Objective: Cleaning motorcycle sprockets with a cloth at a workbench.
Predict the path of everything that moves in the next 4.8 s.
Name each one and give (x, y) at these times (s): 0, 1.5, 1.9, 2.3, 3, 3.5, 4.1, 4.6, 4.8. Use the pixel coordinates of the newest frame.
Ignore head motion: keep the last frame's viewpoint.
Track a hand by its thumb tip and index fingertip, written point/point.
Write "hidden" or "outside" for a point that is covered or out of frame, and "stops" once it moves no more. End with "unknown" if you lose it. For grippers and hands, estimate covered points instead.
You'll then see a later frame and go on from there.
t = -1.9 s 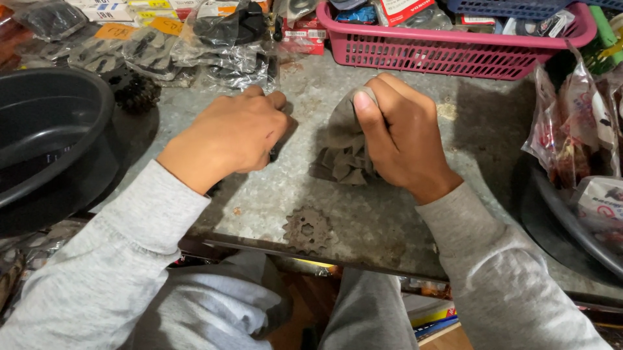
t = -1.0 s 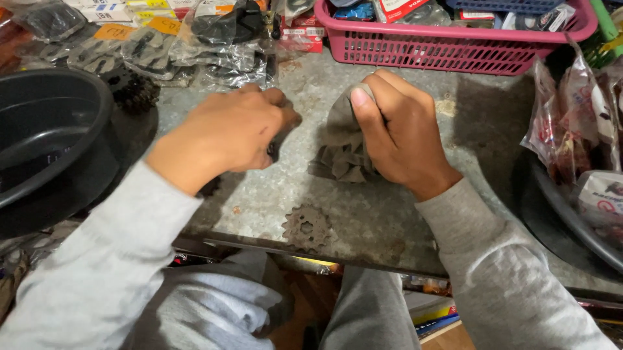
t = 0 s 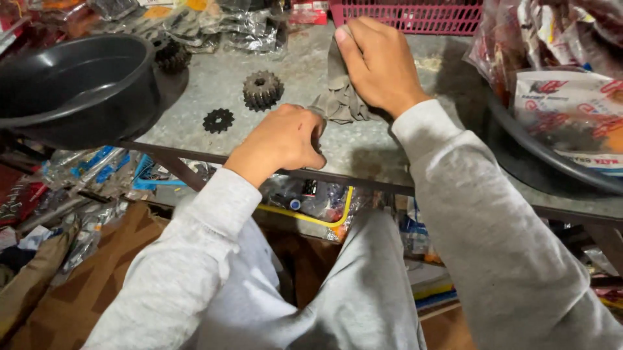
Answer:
grey cleaning cloth: (341, 89) outside outside (303, 25) (303, 19) (308, 34) (304, 28) (323, 21) (307, 42)
grey metal sprocket: (316, 139) (292, 11) (279, 10) (276, 2) outside outside (274, 4) (277, 15) outside
left hand: (313, 161)/(309, 145) outside (297, 7)/(304, 6) (298, 19)/(310, 11) outside outside outside outside outside
right hand: (342, 35)/(351, 45) (290, 17)/outside (288, 24)/(288, 3) (303, 75)/(295, 22) (309, 63)/(284, 32) (308, 61)/(298, 54) (297, 62)/(292, 53) (324, 40)/(316, 29) (308, 62)/(300, 59)

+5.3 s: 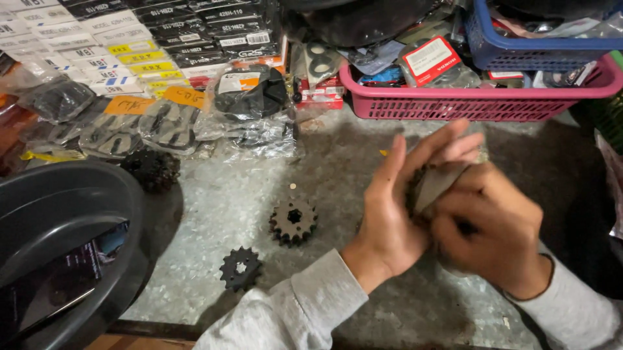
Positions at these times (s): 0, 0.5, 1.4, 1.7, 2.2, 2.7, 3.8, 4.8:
grey cleaning cloth: (438, 187) (459, 203) (449, 202) (450, 204) (457, 208) (420, 196) (398, 193) (386, 189)
grey metal sprocket: (417, 192) (426, 196) (413, 188) (415, 194) (427, 178) (392, 184) (389, 177) (381, 170)
left hand: (396, 140)/(463, 127) (397, 137)/(467, 125) (390, 133)/(434, 104) (401, 138)/(445, 110) (371, 140)/(409, 126) (361, 119)/(416, 96) (360, 116)/(422, 97) (340, 108)/(410, 82)
right hand: (440, 210)/(436, 207) (457, 189)/(457, 167) (428, 191)/(438, 156) (432, 190)/(439, 158) (455, 179)/(481, 169) (412, 221)/(412, 190) (413, 242)/(396, 220) (402, 237)/(386, 211)

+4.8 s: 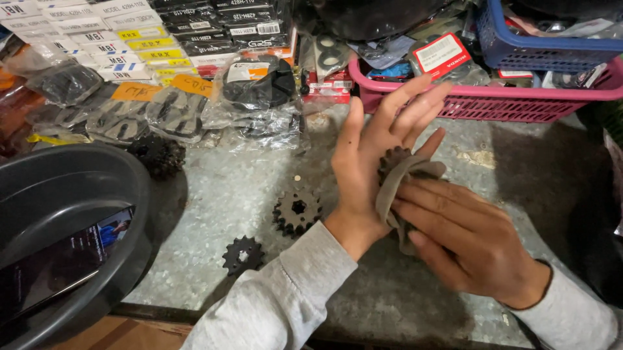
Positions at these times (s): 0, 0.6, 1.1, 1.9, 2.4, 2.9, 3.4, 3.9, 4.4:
grey cleaning cloth: (399, 185) (401, 171) (403, 178) (405, 176) (403, 183) (407, 175) (402, 182) (403, 169) (411, 188)
left hand: (357, 101)/(427, 78) (339, 104)/(412, 78) (376, 117)/(439, 94) (380, 118)/(438, 98) (372, 110)/(428, 88) (377, 117)/(442, 92) (369, 112)/(432, 89) (366, 114)/(435, 88) (373, 113)/(440, 84)
right hand: (413, 233)/(398, 206) (416, 218)/(403, 185) (402, 236)/(405, 160) (418, 231)/(407, 165) (427, 224)/(407, 205) (414, 229)/(407, 165) (423, 219)/(409, 202) (405, 222)/(411, 171) (433, 218)/(420, 204)

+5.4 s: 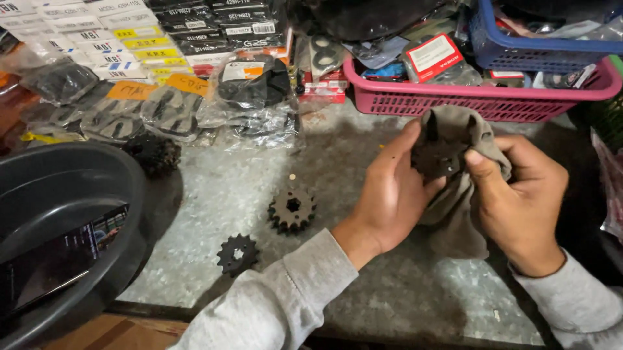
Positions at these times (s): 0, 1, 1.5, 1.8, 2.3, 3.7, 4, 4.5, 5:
grey cleaning cloth: (461, 194) (440, 202) (415, 180) (429, 192) (485, 181) (423, 232) (423, 235) stops
grey metal sprocket: (438, 158) (408, 164) (431, 156) (446, 151) (474, 142) (300, 226) (300, 226) hidden hidden
grey metal sprocket: hidden hidden hidden hidden hidden hidden (385, 331) (314, 222) (309, 218)
left hand: (412, 130)/(440, 118) (398, 122)/(430, 104) (397, 121)/(433, 98) (393, 125)/(431, 104) (434, 152)/(455, 160) (398, 346)/(425, 323) outside/(376, 317) (318, 261)/(321, 197) (317, 258)/(317, 204)
right hand: (473, 157)/(475, 151) (451, 191)/(441, 163) (415, 224)/(412, 156) (444, 203)/(430, 163) (505, 151)/(512, 137) (429, 193)/(432, 185) (418, 205)/(422, 198) stops

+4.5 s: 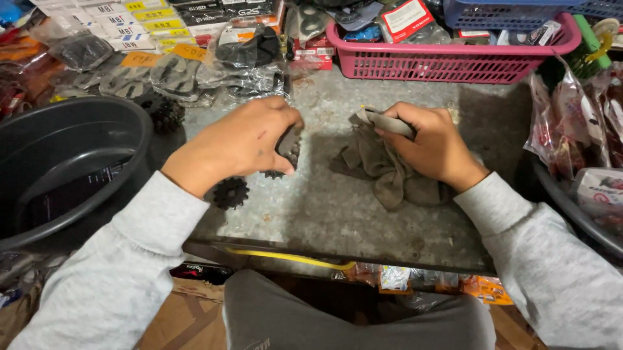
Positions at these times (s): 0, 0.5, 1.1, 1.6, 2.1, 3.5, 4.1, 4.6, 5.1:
grey metal sprocket: (286, 145) (286, 147) (287, 150) (287, 154) (287, 160) stops
left hand: (290, 178)/(293, 125) (291, 180)/(293, 136) (289, 182)/(295, 142) (277, 173)/(298, 148) (273, 172)/(293, 153) (274, 178)/(293, 154) (279, 178)/(292, 155) (274, 179)/(293, 145) (274, 175)/(293, 152)

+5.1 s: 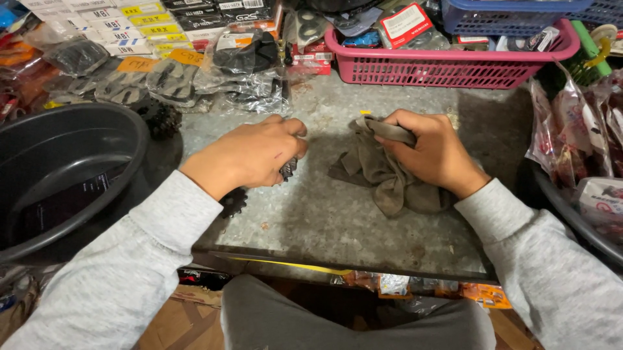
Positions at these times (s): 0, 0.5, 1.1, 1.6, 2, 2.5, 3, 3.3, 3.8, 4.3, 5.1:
left hand: (275, 181)/(293, 158) (274, 179)/(293, 153) (278, 184)/(296, 157) (285, 177)/(292, 164) (284, 175)/(288, 164) (284, 169)/(288, 165) (284, 172)/(292, 162) (280, 170)/(289, 160) (281, 173)/(286, 163) (285, 168)/(292, 166) (297, 165)/(297, 168)

